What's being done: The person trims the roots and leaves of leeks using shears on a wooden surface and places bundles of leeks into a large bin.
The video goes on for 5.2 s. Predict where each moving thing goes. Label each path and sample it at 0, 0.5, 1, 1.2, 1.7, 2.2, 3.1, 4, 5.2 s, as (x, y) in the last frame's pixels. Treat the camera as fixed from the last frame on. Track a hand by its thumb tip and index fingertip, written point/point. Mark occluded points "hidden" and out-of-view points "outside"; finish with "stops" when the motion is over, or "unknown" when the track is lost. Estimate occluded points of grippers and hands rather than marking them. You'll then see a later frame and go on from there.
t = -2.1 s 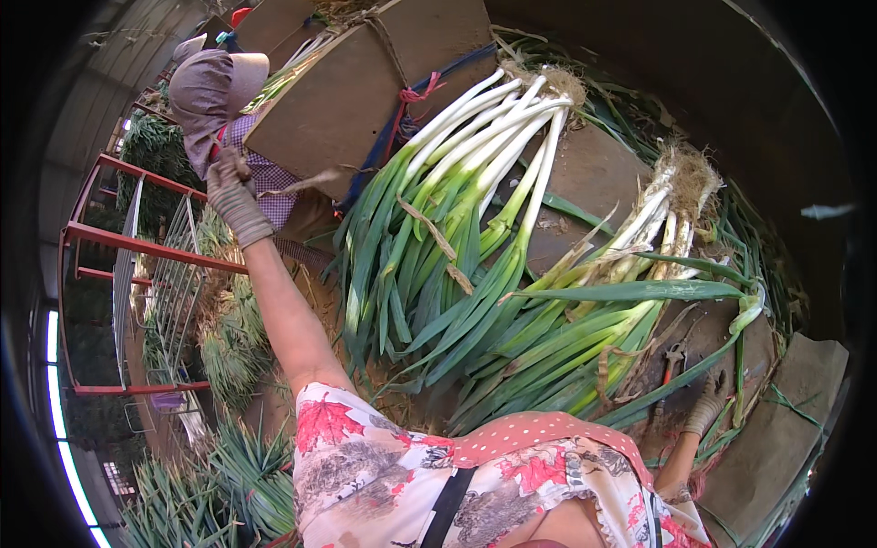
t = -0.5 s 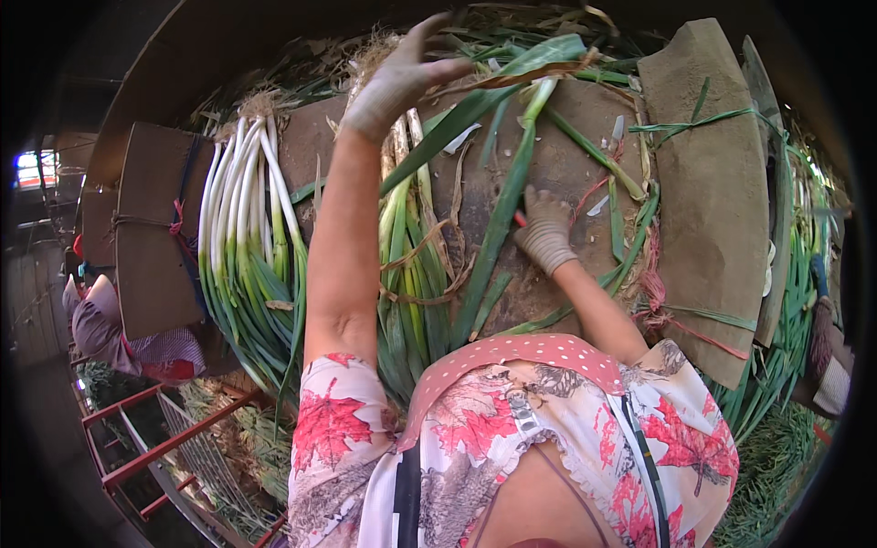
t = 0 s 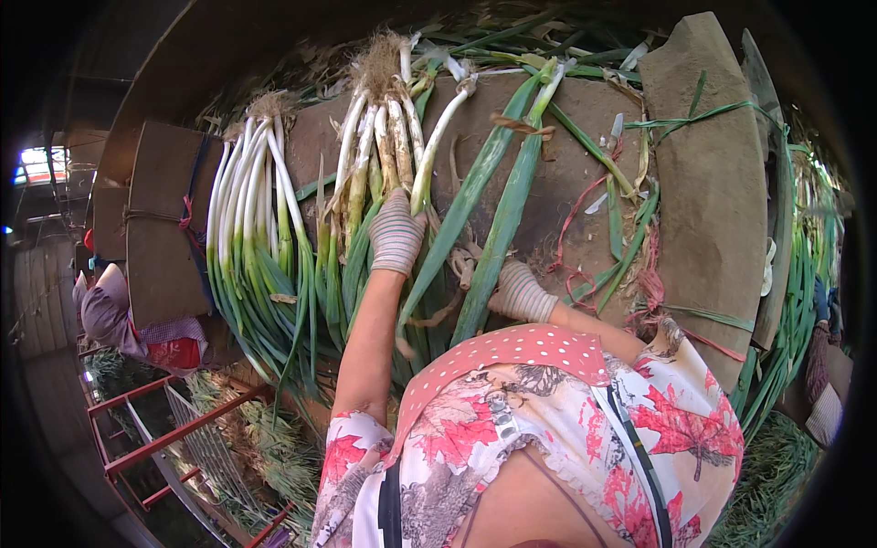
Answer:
red-handled shears: (469, 266) (481, 160) (472, 204) (468, 224) (457, 278) (412, 169) (449, 250) (438, 236) hidden
bunch of three leeks: (419, 192) (424, 186) (414, 201) (395, 221) (368, 252) (390, 235) (301, 248) (384, 270) (441, 242)
long green leek leaf: (507, 212) (507, 212) (507, 212) (507, 212) (507, 212) (507, 212) (507, 212) (507, 212) (547, 166)
left hand: (422, 213)/(402, 198) (425, 213)/(408, 198) (422, 229)/(405, 216) (403, 224)/(395, 215) (388, 247)/(385, 237) (408, 237)/(397, 227) (309, 239)/(304, 221) (401, 270)/(394, 257) (444, 271)/(452, 257)
right hand: (474, 291)/(470, 248) (481, 181)/(487, 180) (470, 157)/(473, 155) (465, 168)/(467, 164) (456, 290)/(446, 253) (419, 181)/(406, 166) (467, 272)/(470, 254) (456, 250)/(448, 224) (494, 84)/(473, 87)

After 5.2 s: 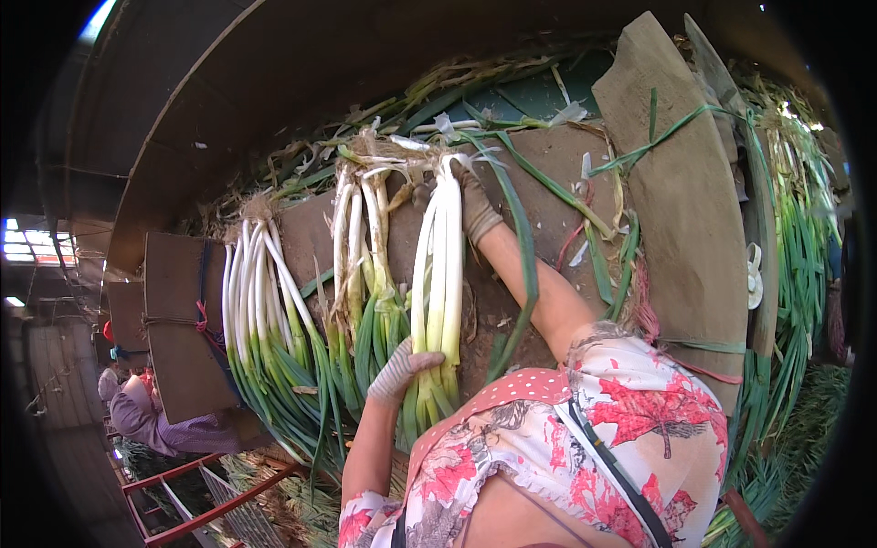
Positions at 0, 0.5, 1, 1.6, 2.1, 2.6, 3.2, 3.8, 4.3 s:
red-handled shears: hidden (505, 290) (505, 290) (505, 290) (505, 290) (478, 339) (439, 207) (465, 242) (431, 335)
bunch of three leeks: (434, 329) (390, 381) (341, 419) (237, 333) hidden hidden hidden hidden hidden
pair of leeks: hidden (460, 298) (460, 298) (460, 298) (489, 316) (436, 306) (428, 295) (316, 297) (354, 317)
left hand: (441, 357)/(449, 339) (395, 425)/(397, 405) (343, 482)/(340, 459) (236, 345)/(222, 335) (492, 326)/(483, 294) (443, 294)/(433, 280) (440, 302)/(432, 287) (351, 287)/(351, 278) (381, 312)/(373, 299)
right hand: (458, 161)/(439, 167) (486, 79)/(493, 54) (489, 107)/(490, 104) (539, 249)/(552, 216) (528, 304)/(538, 261) (506, 350)/(494, 300) (453, 230)/(455, 198) (479, 268)/(475, 228) (455, 349)/(440, 308)

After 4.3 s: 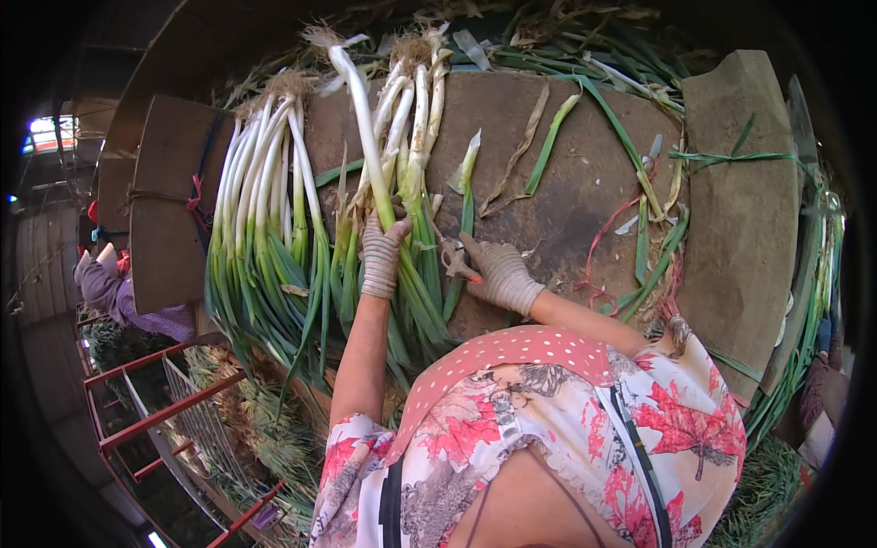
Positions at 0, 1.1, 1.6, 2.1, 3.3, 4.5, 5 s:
red-handled shears: (456, 260) (502, 247) (552, 240) (552, 240) (521, 230) (571, 199) (571, 199)
pair of leeks: (386, 219) (421, 205) (481, 222) (443, 262) (477, 226) (441, 276) (181, 294)
left hand: (405, 221)/(398, 204) (430, 211)/(409, 186) (476, 250)/(465, 217) (434, 319)/(418, 270) (485, 245)/(463, 223) (454, 305)/(440, 278) (201, 296)/(193, 271)
right hand: (473, 282)/(469, 233) (505, 272)/(506, 219) (545, 111)/(506, 113) outside (531, 250)/(531, 216) (566, 59)/(576, 58) (579, 141)/(593, 112)

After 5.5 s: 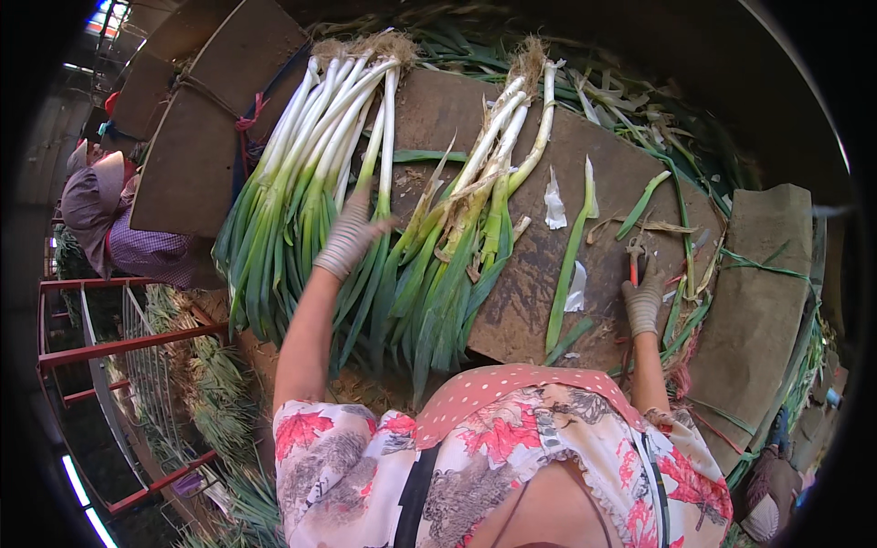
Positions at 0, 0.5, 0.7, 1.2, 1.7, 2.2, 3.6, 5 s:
red-handled shears: (634, 263) (498, 234) (532, 265) (592, 285) (548, 320) (585, 198) (574, 209) (611, 302)
pair of thick leeks: (456, 212) (482, 227) (485, 224) (547, 225) (530, 241) (523, 228) (531, 240) (573, 254)
left hand: (387, 225)/(364, 181) (470, 270)/(448, 223) (478, 248)/(453, 209) (552, 205)/(538, 184) (520, 249)/(511, 229) (517, 249)/(511, 224) (530, 259)/(517, 233) (522, 324)/(507, 299)
right hand: (626, 281)/(651, 251) (510, 251)/(517, 221) (543, 283)/(549, 234) (579, 306)/(600, 260) (555, 344)/(564, 291) (581, 227)/(596, 188) (572, 231)/(585, 200) (607, 103)/(596, 104)

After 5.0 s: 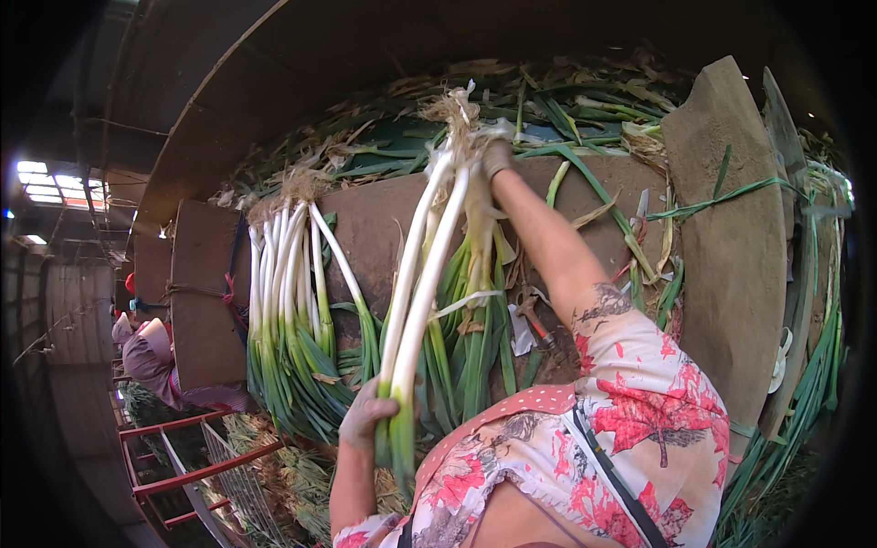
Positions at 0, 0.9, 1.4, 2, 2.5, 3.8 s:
red-handled shears: (532, 315) (532, 315) (532, 315) (532, 315) (532, 315) (574, 265)
pair of thick leeks: (403, 349) (422, 384) (428, 389) (205, 441) (266, 338) (263, 329)
clump of peeled leek leaves: (482, 233) (544, 229) (544, 229) (552, 253) (548, 265) hidden
left hand: (396, 408)/(412, 382) (420, 428)/(411, 399) (425, 436)/(421, 408) (222, 473)/(217, 434) (265, 339)/(247, 323) (362, 146)/(381, 136)
right hand: (491, 125)/(485, 130) (576, 109)/(583, 120) (555, 141)/(563, 142) (528, 238)/(518, 205) (561, 289)/(571, 258) (578, 273)/(583, 242)

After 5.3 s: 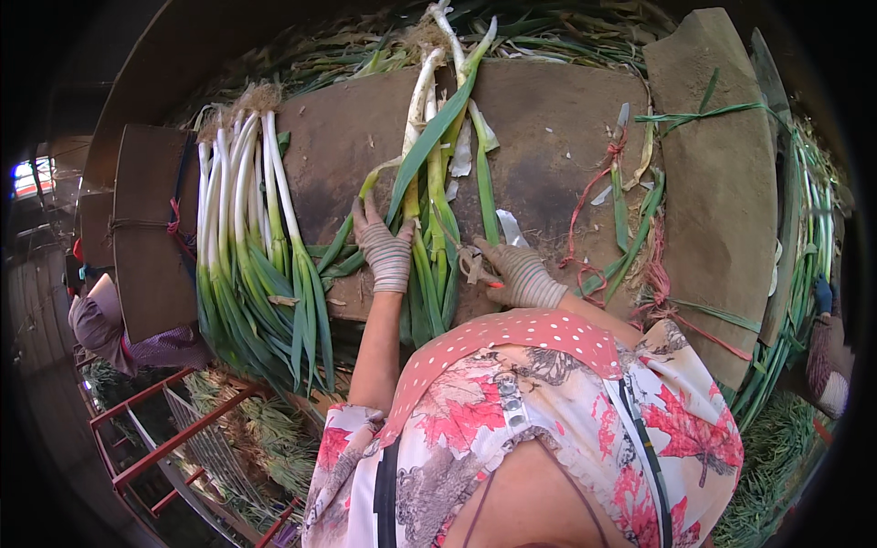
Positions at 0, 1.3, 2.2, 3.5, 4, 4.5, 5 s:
red-handled shears: (477, 267) (478, 266) (450, 111) (468, 235) (458, 219) (410, 106) (412, 162)
pair of leafy leeks: (422, 205) (433, 202) (431, 204) (410, 215) (427, 212) (407, 209) (391, 223)
left hand: (404, 223)/(371, 196) (444, 222)/(413, 177) (441, 223)/(419, 195) (422, 210)/(409, 200) (436, 215)/(419, 199) (412, 220)/(419, 207) (399, 231)/(405, 220)
right hand: (494, 289)/(487, 236) (492, 284)/(486, 234) (457, 136)/(466, 117) (487, 257)/(479, 219) (477, 233)/(477, 204) (422, 125)/(431, 106) (430, 185)/(431, 161)

